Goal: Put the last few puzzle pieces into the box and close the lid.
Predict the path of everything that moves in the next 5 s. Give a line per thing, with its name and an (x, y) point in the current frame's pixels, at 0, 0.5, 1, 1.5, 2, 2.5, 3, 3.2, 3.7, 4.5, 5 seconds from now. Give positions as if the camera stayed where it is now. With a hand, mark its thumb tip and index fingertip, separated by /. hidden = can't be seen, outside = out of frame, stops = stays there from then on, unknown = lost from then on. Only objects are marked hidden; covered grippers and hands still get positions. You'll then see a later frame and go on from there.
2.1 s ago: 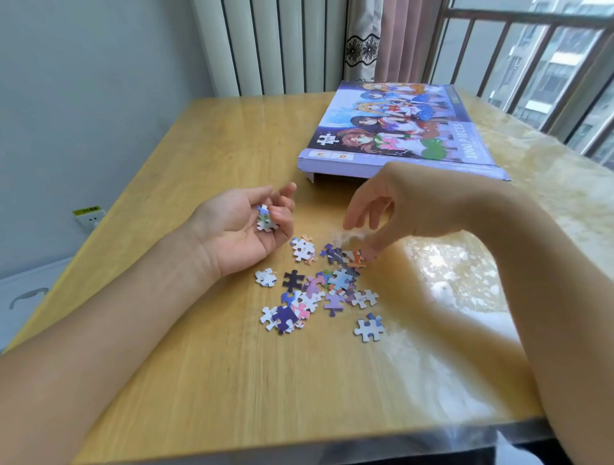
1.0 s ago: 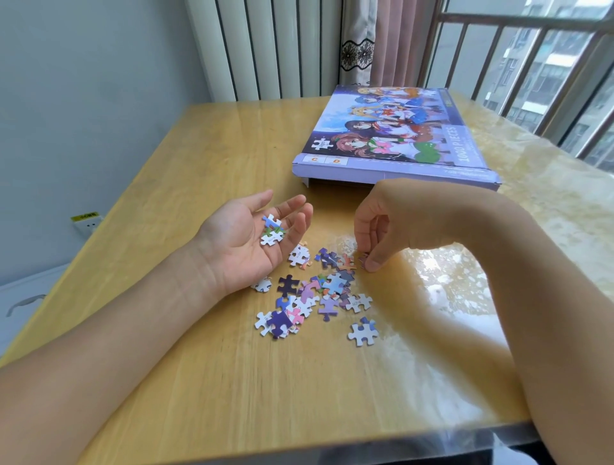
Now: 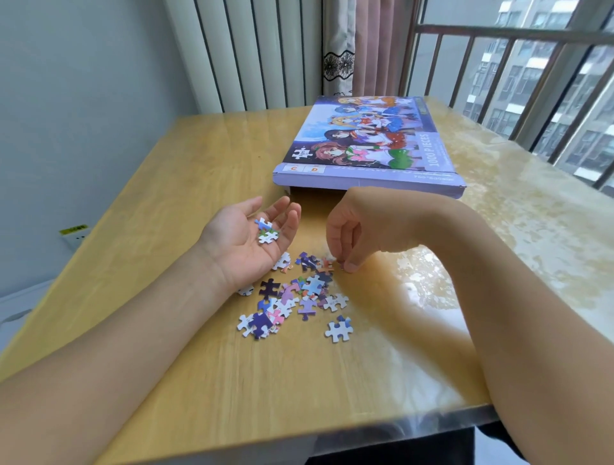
handful of puzzle pieces: (266, 231) (261, 230) (266, 235) (268, 236) (269, 235) (258, 230) (258, 230) (258, 230) (260, 231) (231, 221) (234, 222)
left hand: (268, 196)/(294, 198) (257, 195)/(287, 194) (265, 199)/(293, 200) (267, 200)/(295, 202) (264, 198)/(295, 203) (251, 204)/(276, 198) (249, 200)/(275, 197) (249, 200)/(275, 197) (250, 198)/(279, 198) (221, 199)/(240, 187) (223, 197)/(245, 189)
right hand: (343, 272)/(336, 257) (342, 274)/(336, 254) (340, 271)/(344, 256) (345, 272)/(341, 260) (316, 225)/(315, 206) (314, 282)/(309, 256) (320, 287)/(310, 257) (321, 289)/(304, 262) (313, 256)/(295, 222) (274, 277)/(267, 252) (277, 282)/(268, 257)

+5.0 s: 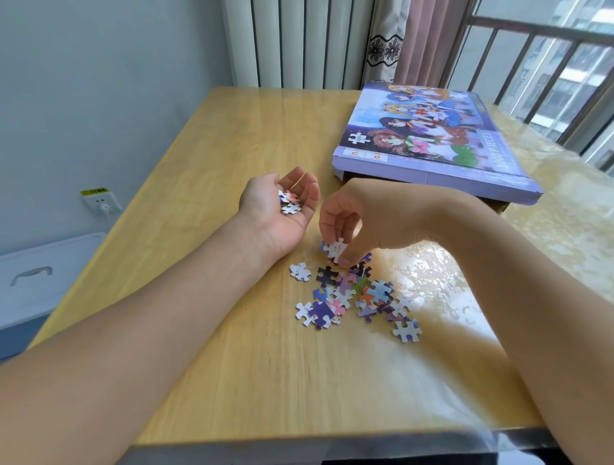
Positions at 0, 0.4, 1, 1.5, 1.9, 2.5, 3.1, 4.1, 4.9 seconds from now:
handful of puzzle pieces: (289, 202) (292, 202) (294, 198) (295, 200) (312, 206) (300, 204) (301, 205) (295, 204) (293, 204)
pile of loose puzzle pieces: (353, 293) (353, 293) (353, 293) (353, 293) (353, 293) (353, 293) (353, 293) (363, 303) (392, 288)
white puzzle piece: (336, 249) (338, 212) (294, 193) (295, 195) hidden hidden hidden hidden hidden
red patterned puzzle piece: hidden (337, 257) (335, 258) (334, 260) (319, 198) hidden hidden hidden hidden
indigo puzzle piece: (363, 254) (363, 254) (363, 254) (363, 254) (363, 254) (362, 258) (364, 255) (292, 210) hidden
left hand: (279, 175)/(306, 169) (285, 173)/(314, 169) (288, 180)/(314, 170) (287, 180)/(317, 173) (303, 181)/(341, 183) (296, 179)/(325, 175) (296, 179)/(326, 176) (274, 173)/(318, 172) (279, 174)/(318, 173)
right hand: (335, 271)/(328, 244) (337, 234)/(334, 210) (334, 267)/(332, 248) (333, 266)/(333, 256) (328, 190)/(332, 174) (363, 272)/(359, 252) (361, 273)/(362, 250) (326, 325)/(289, 270) (401, 321)/(339, 255)

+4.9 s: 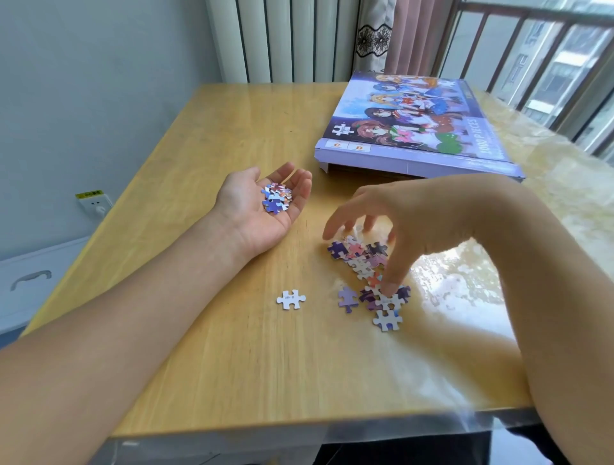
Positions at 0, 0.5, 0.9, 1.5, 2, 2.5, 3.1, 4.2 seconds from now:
handful of puzzle pieces: (276, 197) (284, 202) (283, 202) (283, 202) (293, 204) (292, 206) (298, 210) (294, 207)
pile of loose puzzle pieces: (369, 276) (372, 289) (372, 291) (374, 297) (378, 300) (378, 300) (359, 264) (353, 262)
clump of pink and white puzzle pieces: (355, 253) (359, 268) (358, 271) (360, 277) (333, 201) (292, 201) hidden hidden
left hand: (261, 168)/(299, 165) (270, 170)/(309, 169) (271, 169)/(308, 170) (271, 169)/(308, 170) (283, 169)/(321, 173) (286, 177)/(320, 176) (291, 180)/(325, 180) (284, 178)/(318, 177)
right hand: (380, 309)/(319, 246) (364, 292)/(344, 267) (364, 292)/(343, 268) (362, 293)/(343, 272) (342, 222)/(337, 213) (366, 285)/(343, 232) (366, 257)/(361, 231) (339, 290)/(340, 225)

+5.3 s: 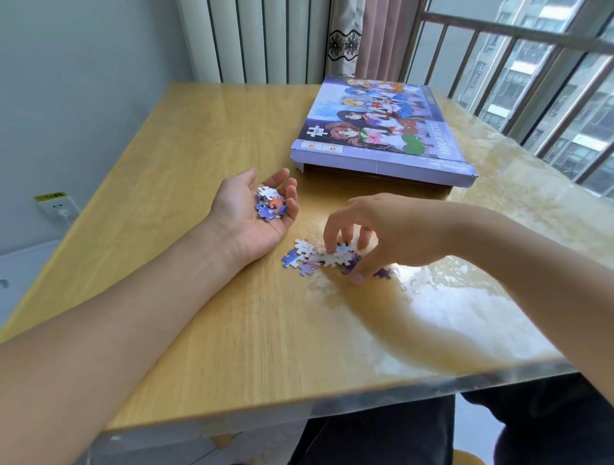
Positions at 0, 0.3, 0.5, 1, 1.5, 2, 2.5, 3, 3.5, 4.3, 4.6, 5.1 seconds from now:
handful of puzzle pieces: (270, 203) (269, 203) (270, 203) (269, 203) (280, 206) (279, 209) (283, 210) (284, 212) (281, 209) (283, 208) (288, 214) (282, 209)
left hand: (258, 172)/(292, 173) (258, 172)/(292, 172) (258, 172)/(293, 172) (256, 171)/(291, 172) (282, 186)/(312, 178) (257, 174)/(303, 179) (281, 181)/(310, 183) (278, 178)/(312, 183) (272, 178)/(305, 180) (274, 176)/(306, 180) (284, 179)/(314, 186) (280, 180)/(310, 178)
right hand: (344, 289)/(326, 254) (346, 282)/(343, 257) (349, 281)/(340, 257) (351, 282)/(347, 261) (282, 189)/(275, 158) (391, 288)/(389, 264) (379, 277)/(374, 258) (298, 219)/(299, 179) (389, 290)/(393, 281) (371, 280)/(377, 262) (305, 193)/(313, 177) (334, 274)/(336, 254)

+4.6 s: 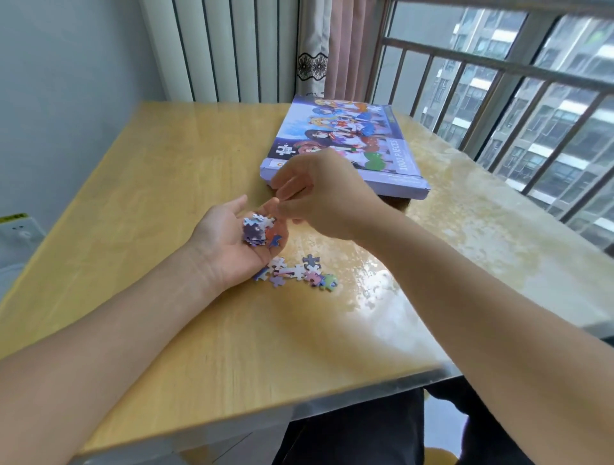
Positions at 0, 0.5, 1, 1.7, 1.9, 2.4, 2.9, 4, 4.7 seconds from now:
black puzzle piece: (311, 261) (311, 261) (311, 261) (311, 261) (311, 261) (311, 261) (329, 278) (331, 292) (332, 292)
left hand: (254, 197)/(282, 203) (250, 198)/(278, 195) (252, 197)/(280, 197) (249, 192)/(276, 194) (248, 193)/(277, 194) (253, 196)/(285, 196) (245, 200)/(270, 198) (263, 205)/(283, 196) (259, 208)/(282, 199)
right hand: (272, 211)/(280, 196) (303, 285)/(305, 266) (319, 297)/(311, 271) (319, 299)/(320, 276) (319, 301)/(316, 274) (297, 223)/(295, 211) (333, 302)/(324, 269) (333, 306)/(325, 290) (332, 305)/(322, 295)

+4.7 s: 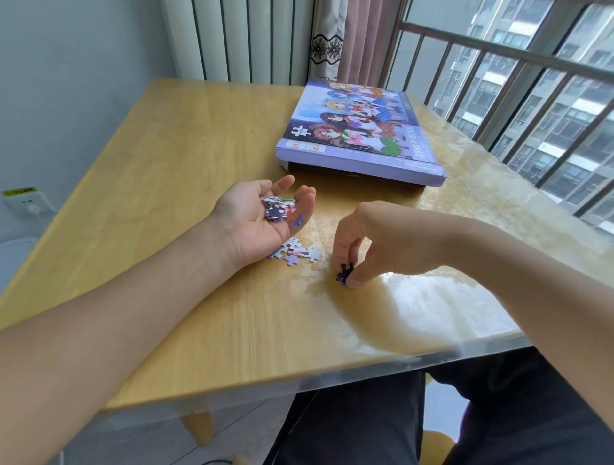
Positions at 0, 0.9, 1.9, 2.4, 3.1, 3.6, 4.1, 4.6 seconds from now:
purple puzzle piece: hidden (344, 286) (344, 286) (344, 286) (344, 286) (346, 294) (349, 296) (354, 296)
left hand: (275, 187)/(298, 179) (268, 183)/(294, 180) (268, 179)/(295, 177) (268, 178)/(295, 178) (265, 180)/(291, 176) (263, 179)/(289, 178) (265, 178)/(291, 177) (280, 185)/(307, 185)
right hand: (345, 285)/(336, 275) (322, 220)/(328, 199) (346, 285)/(340, 266) (356, 300)/(336, 269) (308, 212)/(309, 188) (351, 305)/(340, 284) (355, 304)/(353, 288) (356, 300)/(349, 290)

